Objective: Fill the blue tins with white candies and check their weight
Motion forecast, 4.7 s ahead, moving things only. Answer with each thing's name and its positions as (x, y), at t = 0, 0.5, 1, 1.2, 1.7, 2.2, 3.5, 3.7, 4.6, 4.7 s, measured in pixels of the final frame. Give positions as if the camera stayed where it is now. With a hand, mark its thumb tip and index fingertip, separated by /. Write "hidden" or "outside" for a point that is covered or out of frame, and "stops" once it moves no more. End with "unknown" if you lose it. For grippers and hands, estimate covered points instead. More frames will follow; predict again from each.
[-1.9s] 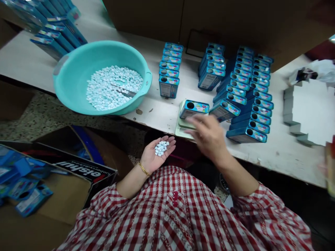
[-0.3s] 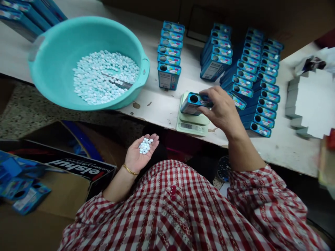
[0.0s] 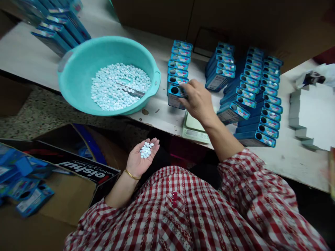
blue candy tin: (236, 113) (229, 112) (203, 115) (207, 114) stops
handful of white candies: (147, 150) (154, 150) (172, 153) (175, 154) (178, 159) (186, 145) (179, 159) (179, 157) (179, 149) (179, 158)
left hand: (145, 143)/(148, 140) (154, 144)/(157, 141) (172, 146)/(176, 143) (177, 146)/(181, 143) (180, 150)/(186, 148) (187, 135)/(194, 131) (182, 149)/(188, 146) (183, 146)/(189, 143) (181, 139)/(187, 137) (181, 147)/(188, 144)
right hand: (180, 98)/(178, 88) (236, 114)/(234, 111) (210, 114)/(204, 112) (194, 140)/(188, 133) (186, 160)/(183, 158) (196, 144)/(191, 140) (185, 160)/(182, 153) (186, 158)/(182, 153) (209, 134)/(203, 130) (190, 158)/(184, 152)

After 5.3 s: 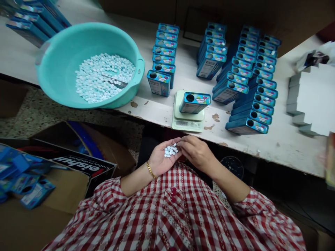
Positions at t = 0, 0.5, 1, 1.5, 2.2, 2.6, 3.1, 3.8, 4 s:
blue candy tin: (195, 102) (195, 102) (179, 94) (171, 95) (155, 90) stops
blue candy tin: (231, 92) (231, 92) (231, 92) (231, 92) (231, 92) (231, 92) (231, 92) (197, 91) (189, 103)
handful of white candies: (171, 151) (167, 143) (155, 130) (160, 114) (148, 106) (151, 104) (133, 102) (155, 124) (163, 132)
left hand: (172, 141)/(178, 138) (167, 133)/(173, 131) (157, 122)/(159, 120) (161, 106)/(163, 106) (150, 100)/(151, 98) (153, 99)/(152, 96) (136, 94)/(136, 91) (156, 117)/(159, 115) (164, 123)/(170, 120)
right hand: (180, 149)/(176, 146) (187, 126)/(182, 113) (185, 106)/(184, 102) (178, 91)/(177, 88) (182, 80)/(179, 77) (184, 77)/(181, 76) (190, 61)/(188, 58) (206, 86)/(200, 86) (189, 110)/(185, 106)

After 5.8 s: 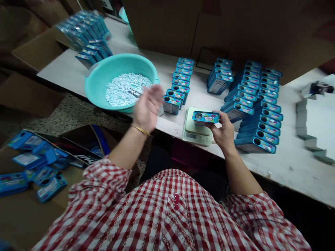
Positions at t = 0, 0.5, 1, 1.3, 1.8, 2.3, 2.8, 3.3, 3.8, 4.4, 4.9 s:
blue candy tin: (205, 119) (198, 123) (204, 120) (207, 122) (207, 121) (210, 115) (207, 116) stops
handful of white candies: hidden hidden hidden (188, 129) (189, 128) (180, 126) (181, 157) (182, 160) (186, 157) (184, 155) (186, 159)
right hand: (208, 122)/(211, 113) (196, 133)/(185, 128) (201, 131)/(190, 127) (207, 129)/(196, 123) (206, 132)/(195, 128) (213, 119)/(217, 109) (192, 155)/(186, 145) (188, 160)/(183, 156) (194, 157)/(190, 154) (207, 110)/(202, 112) (205, 153)/(202, 148)

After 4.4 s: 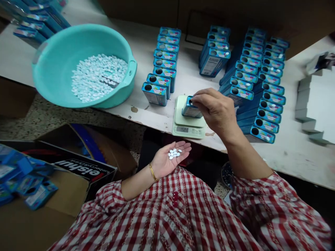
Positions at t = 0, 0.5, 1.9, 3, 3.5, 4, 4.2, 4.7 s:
blue candy tin: (239, 95) (239, 95) (239, 95) (229, 97) (189, 113) (195, 111) stops
handful of white candies: (174, 153) (177, 157) (172, 158) (159, 146) (167, 150) (170, 157) (171, 156) (173, 151)
left hand: (175, 143)/(184, 143) (179, 147)/(186, 148) (174, 149)/(179, 148) (159, 137)/(164, 134) (168, 139)/(175, 139) (172, 144)/(182, 142) (173, 145)/(181, 142) (171, 139)/(177, 138)
right hand: (196, 101)/(190, 103) (196, 154)/(192, 150) (205, 118)/(218, 97) (237, 98)/(234, 98) (195, 116)/(190, 112) (174, 160)/(170, 155) (177, 158)/(173, 155) (189, 144)/(187, 133)

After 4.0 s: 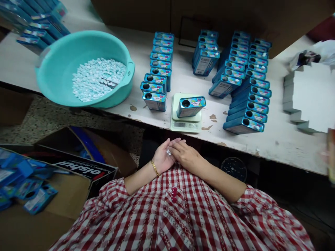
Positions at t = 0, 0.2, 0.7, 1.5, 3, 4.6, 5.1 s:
handful of white candies: (169, 151) (170, 150) (172, 144) (171, 121) (174, 120) hidden hidden
left hand: (171, 139)/(180, 136) (172, 140)/(180, 136) (170, 133)/(175, 132) (172, 111)/(179, 107) (174, 111)/(178, 108) (86, 72)/(91, 77) (101, 82)/(101, 82)
right hand: (173, 153)/(169, 149) (176, 151)/(172, 149) (186, 135)/(184, 125) (186, 125)/(172, 122) (197, 118)/(187, 111) (202, 144)/(198, 140) (209, 133)/(209, 128)

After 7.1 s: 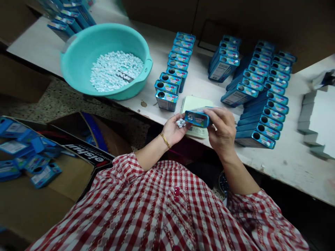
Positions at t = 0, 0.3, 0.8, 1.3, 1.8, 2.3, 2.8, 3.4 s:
blue candy tin: (200, 118) (204, 108) stops
handful of white candies: (181, 123) (172, 124) (174, 147) (175, 155) (177, 150) (168, 149) (169, 151) (177, 161)
left hand: (180, 114)/(185, 113) (171, 116)/(177, 114) (174, 139)/(181, 137) (179, 147)/(186, 147) (179, 143)/(186, 143) (172, 143)/(176, 140) (175, 146)/(178, 140) (184, 156)/(189, 145)
right hand: (208, 121)/(203, 111) (205, 112)/(212, 100) (186, 149)/(183, 139) (182, 157)/(178, 154) (204, 110)/(197, 109) (230, 116)/(226, 111) (214, 130)/(212, 122) (183, 157)/(179, 154)

